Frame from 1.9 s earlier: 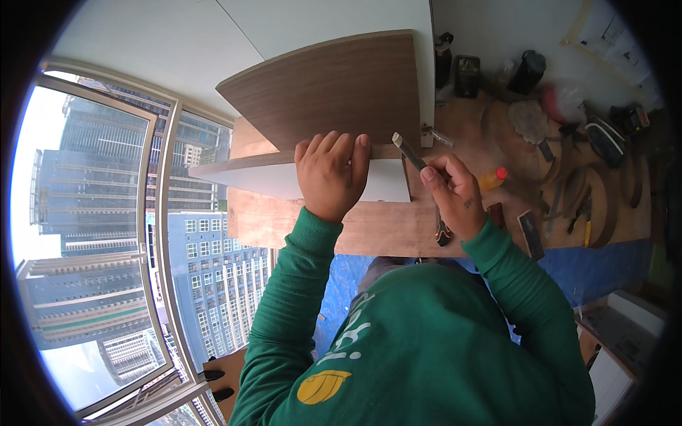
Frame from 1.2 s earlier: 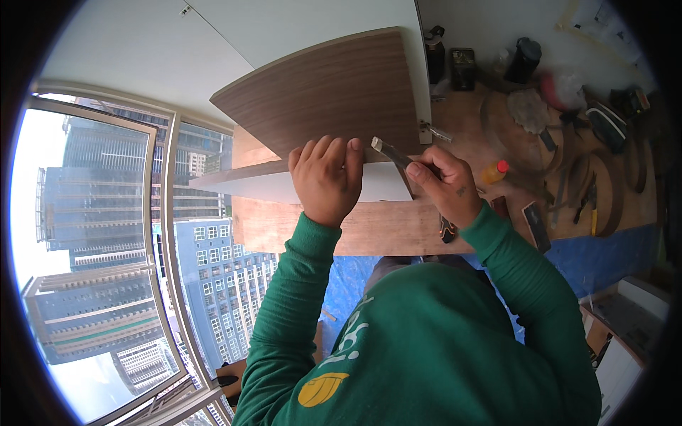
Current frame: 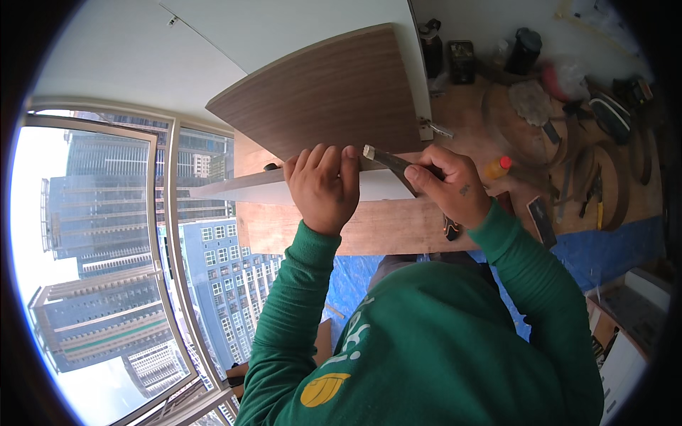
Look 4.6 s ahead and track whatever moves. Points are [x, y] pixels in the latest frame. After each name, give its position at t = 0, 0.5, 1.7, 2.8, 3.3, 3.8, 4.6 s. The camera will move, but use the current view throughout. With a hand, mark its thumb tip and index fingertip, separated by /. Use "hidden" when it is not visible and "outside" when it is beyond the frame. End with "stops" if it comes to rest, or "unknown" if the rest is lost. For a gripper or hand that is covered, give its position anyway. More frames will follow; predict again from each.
long metal file with black handle: [418, 173] [416, 160] [476, 192] [475, 178] [474, 183] [441, 188] [425, 172]
left hand: [345, 146]/[341, 166] [349, 149]/[342, 166] [413, 163]/[378, 156] [395, 169]/[358, 120] [410, 162]/[390, 149] [393, 164]/[380, 138] [392, 158]/[383, 121]
right hand: [403, 169]/[412, 174] [406, 162]/[422, 163] [465, 186]/[474, 195] [434, 161]/[446, 161] [463, 174]/[469, 185] [437, 172]/[433, 183] [419, 157]/[421, 165]

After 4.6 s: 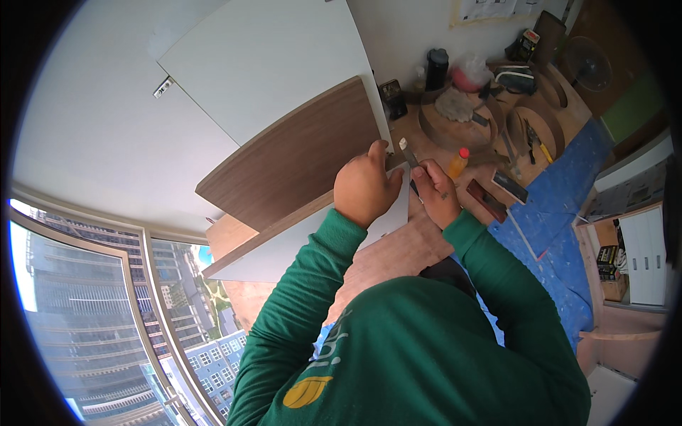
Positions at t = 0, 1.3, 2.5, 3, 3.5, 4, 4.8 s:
white panel with wood-grain edges: [309, 234] [357, 217] [359, 208] [337, 228] [334, 238] [334, 247] [339, 251]
long metal file with black handle: [422, 179] [498, 274] [507, 169] [506, 162] [510, 156] [511, 149] hidden
left hand: [399, 174]/[381, 149] [398, 160]/[392, 151] [405, 170]/[387, 168] [408, 169]/[388, 163] [363, 179]/[351, 194] [257, 248]/[256, 246] [283, 255]/[282, 256]
right hand: [415, 168]/[415, 176] [488, 266]/[489, 274] [512, 183]/[516, 176] [504, 165]/[512, 165] [509, 164]/[516, 153] [512, 159]/[517, 150] [483, 184]/[484, 190]

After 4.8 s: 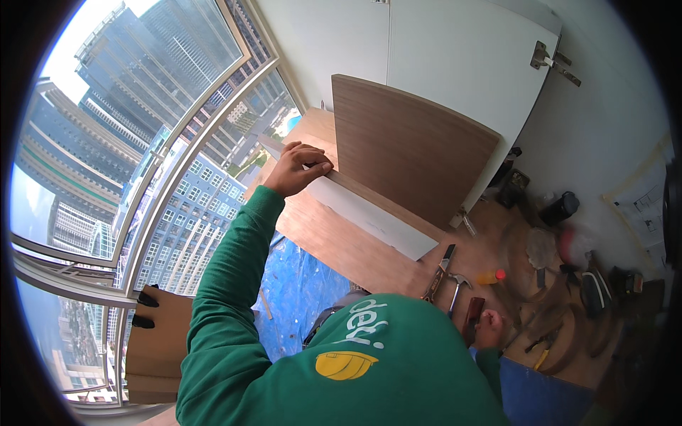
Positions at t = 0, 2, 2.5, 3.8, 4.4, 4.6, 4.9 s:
white panel with wood-grain edges: [357, 208] [363, 234] [364, 230] [358, 224] [327, 197] [310, 187] [329, 194]
left hand: [329, 165]/[328, 166] [317, 199]/[312, 203] [318, 194]/[314, 198] [313, 180]/[310, 160] [263, 147]/[275, 147] [264, 151]/[285, 158] [295, 180]/[302, 175]
right hand: [484, 312]/[480, 315] [430, 272]/[430, 272] [429, 269]/[429, 268] [417, 265]/[416, 247] [423, 258]/[432, 232] [378, 243]/[397, 209] [374, 234]/[394, 222]

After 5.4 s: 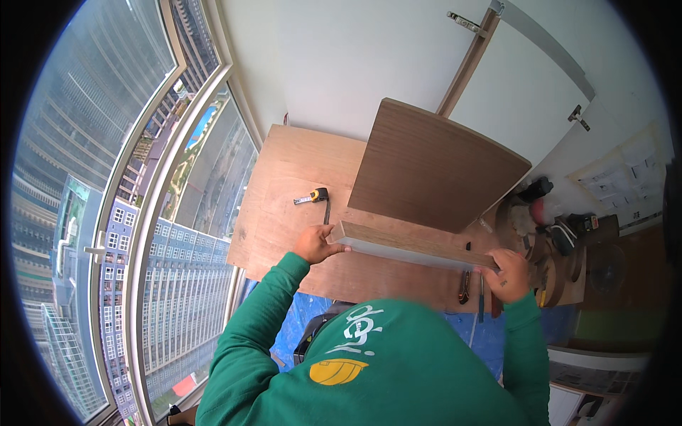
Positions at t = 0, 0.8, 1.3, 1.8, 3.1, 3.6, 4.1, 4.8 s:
white panel with wood-grain edges: [413, 247] [329, 168] [248, 114] [279, 94] [326, 101] [332, 96] [328, 95] [331, 82]
left hand: [344, 251]/[338, 234] [283, 158]/[201, 102] [224, 62]/[173, 68] [294, 43]/[252, 41] [340, 73]/[317, 58] [342, 58]/[324, 48] [340, 57]/[330, 39] [415, 110]/[407, 95]
right hand: [477, 272]/[489, 258] [400, 240]/[397, 222] [428, 276]/[429, 270] [454, 313]/[454, 313] [434, 361]/[433, 364] [423, 356]/[421, 359] [391, 374]/[393, 375] [412, 351]/[412, 352]

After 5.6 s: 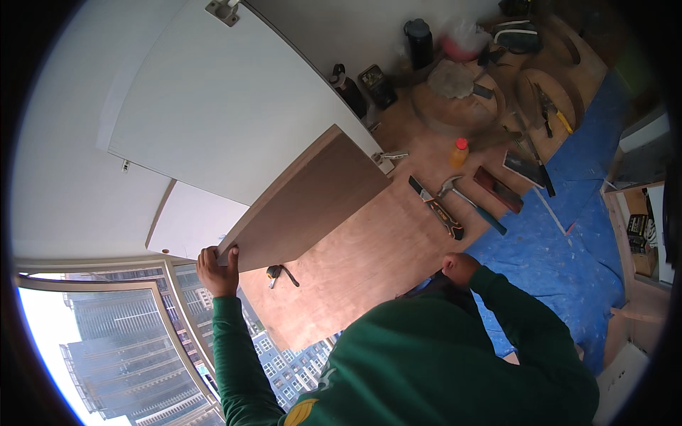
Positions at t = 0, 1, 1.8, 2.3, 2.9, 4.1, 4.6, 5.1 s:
brown wood-grain panel: [307, 202] [311, 219] [315, 199] [313, 197] [312, 194] [311, 199] [306, 202] [310, 190]
left hand: [236, 246]/[217, 252] [237, 268]/[223, 268] [249, 219]/[233, 220] [249, 218]/[233, 220] [246, 215]/[230, 219] [251, 219]/[234, 221] [260, 219]/[243, 223] [250, 209]/[231, 212]
right hand: [442, 270]/[446, 268] [449, 235]/[448, 234] [484, 199]/[485, 206] [465, 216]/[467, 218] stops

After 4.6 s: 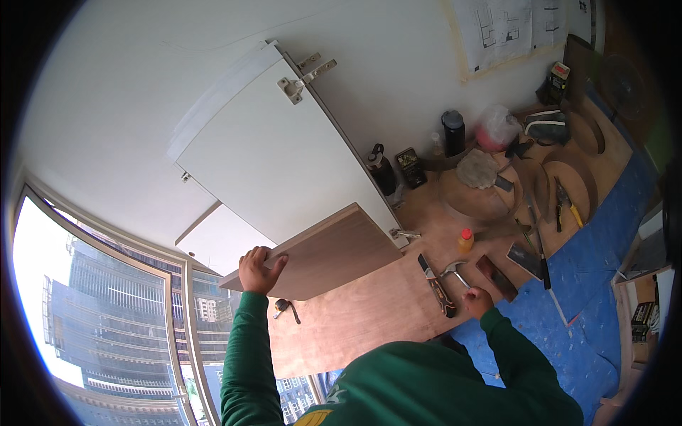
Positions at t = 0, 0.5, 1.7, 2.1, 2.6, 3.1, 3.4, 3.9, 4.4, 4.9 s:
short curved strip of brown edge banding: hidden hidden [477, 218] [480, 226] [480, 226] [474, 215] [489, 185] [503, 143] [458, 197] [454, 213]
left hand: [284, 258]/[269, 257] [278, 247]/[262, 245] [282, 272]/[268, 268] [282, 273]/[267, 269] [283, 272]/[267, 271] [282, 275]/[266, 273] [281, 273]/[266, 271] [283, 270]/[268, 268] [285, 272]/[268, 271] [283, 276]/[265, 273]
right hand: [461, 297]/[464, 297] [463, 296]/[466, 298] [479, 214]/[481, 212] [489, 223]/[484, 222] [493, 226]/[485, 221] [486, 216]/[482, 214] [490, 191]/[489, 180] [502, 161]/[503, 159] [464, 201]/[465, 194] [488, 200]/[495, 194]

